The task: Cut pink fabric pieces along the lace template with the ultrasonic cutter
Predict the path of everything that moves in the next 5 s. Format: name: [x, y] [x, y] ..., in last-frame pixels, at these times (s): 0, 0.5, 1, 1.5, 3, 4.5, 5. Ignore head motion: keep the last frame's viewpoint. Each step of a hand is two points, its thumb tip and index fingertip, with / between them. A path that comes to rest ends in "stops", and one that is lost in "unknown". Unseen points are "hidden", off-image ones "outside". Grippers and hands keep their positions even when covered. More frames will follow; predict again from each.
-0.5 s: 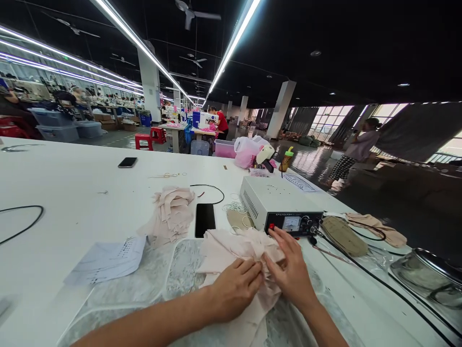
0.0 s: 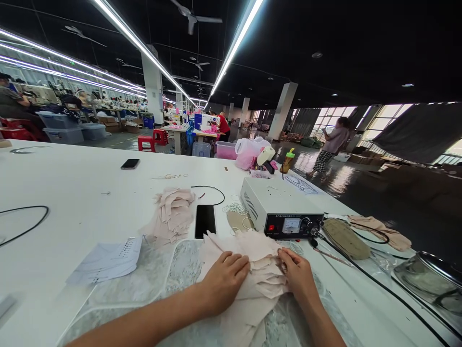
single pink fabric piece: hidden hidden [274, 251] [241, 318] outside outside outside
white printed paper sheet: [107, 261] [107, 261] [107, 261] [107, 261] [107, 261] [107, 261] [82, 243]
left hand: [239, 274]/[253, 266] [256, 262]/[255, 254] [253, 237]/[255, 243] [218, 322]/[215, 326] outside outside [86, 256]/[82, 245]
right hand: [277, 246]/[275, 246] [285, 246]/[283, 245] [297, 248]/[295, 244] [271, 342]/[265, 346] outside outside unknown

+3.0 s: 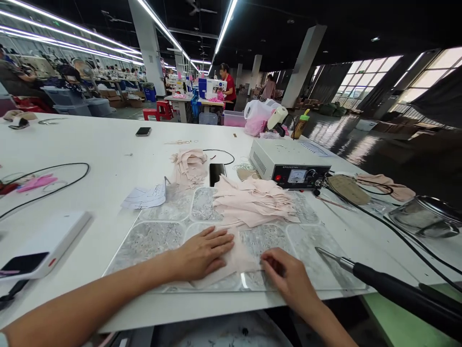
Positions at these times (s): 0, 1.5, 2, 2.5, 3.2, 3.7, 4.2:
single pink fabric piece: [227, 260] [230, 256] [204, 255] stops
white printed paper sheet: [144, 197] [144, 197] [121, 182] [183, 196] [170, 206] [168, 206] [158, 205]
black smartphone: [217, 173] [217, 173] [217, 173] [217, 173] [215, 178] [197, 181] [189, 188]
left hand: [225, 262]/[237, 246] [224, 258]/[235, 245] [127, 192]/[122, 185] [198, 202]/[192, 212] [190, 210]/[173, 207] [191, 208]/[177, 207] [180, 202]/[174, 205]
right hand: [266, 262]/[263, 265] [269, 265]/[261, 255] unknown

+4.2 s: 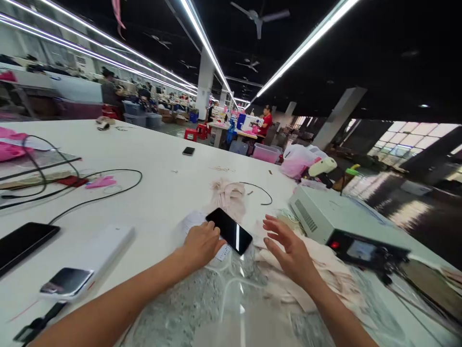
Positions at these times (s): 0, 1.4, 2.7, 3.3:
single pink fabric piece: [242, 323] outside outside outside
white printed paper sheet: [202, 239] [211, 227] stops
left hand: [223, 241]/[214, 241] outside outside outside
right hand: [266, 237]/[261, 223] outside outside outside

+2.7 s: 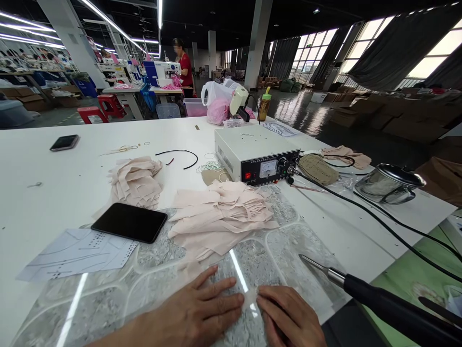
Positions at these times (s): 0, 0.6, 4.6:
single pink fabric piece: [199, 323] [197, 326] outside

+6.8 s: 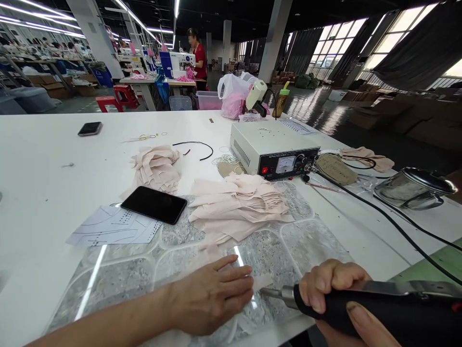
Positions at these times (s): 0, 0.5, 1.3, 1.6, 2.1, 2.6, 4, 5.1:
single pink fabric piece: [199, 318] [199, 319] [206, 319] [205, 308] [215, 288] [215, 281] [211, 282] [209, 294]
black handheld ultrasonic cutter: [383, 312] [388, 317] [423, 319] [415, 312] [422, 289] [419, 280] [391, 266] [384, 310]
left hand: [244, 306]/[253, 296] [244, 306]/[254, 296] [243, 299]/[254, 294] [245, 293]/[257, 286] [245, 294]/[261, 282] [249, 297]/[257, 285] [243, 298]/[240, 286] [231, 290]/[240, 290]
right hand: [358, 297]/[343, 296] [350, 299]/[339, 298] [359, 288]/[353, 282] [364, 281]/[359, 276] [366, 269]/[354, 259] [367, 259]/[353, 252] [350, 251]/[341, 245] [354, 292]/[343, 286]

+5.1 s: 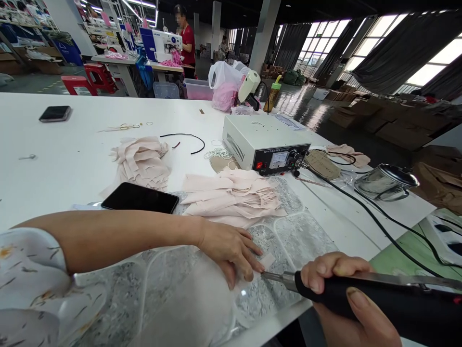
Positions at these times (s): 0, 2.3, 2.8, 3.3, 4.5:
single pink fabric piece: [206, 294] [194, 310] [196, 308] [225, 338] [241, 311]
left hand: [229, 288]/[238, 287] [232, 291]/[237, 288] [249, 281]/[248, 276] [278, 309]/[276, 295] [241, 320]/[244, 299]

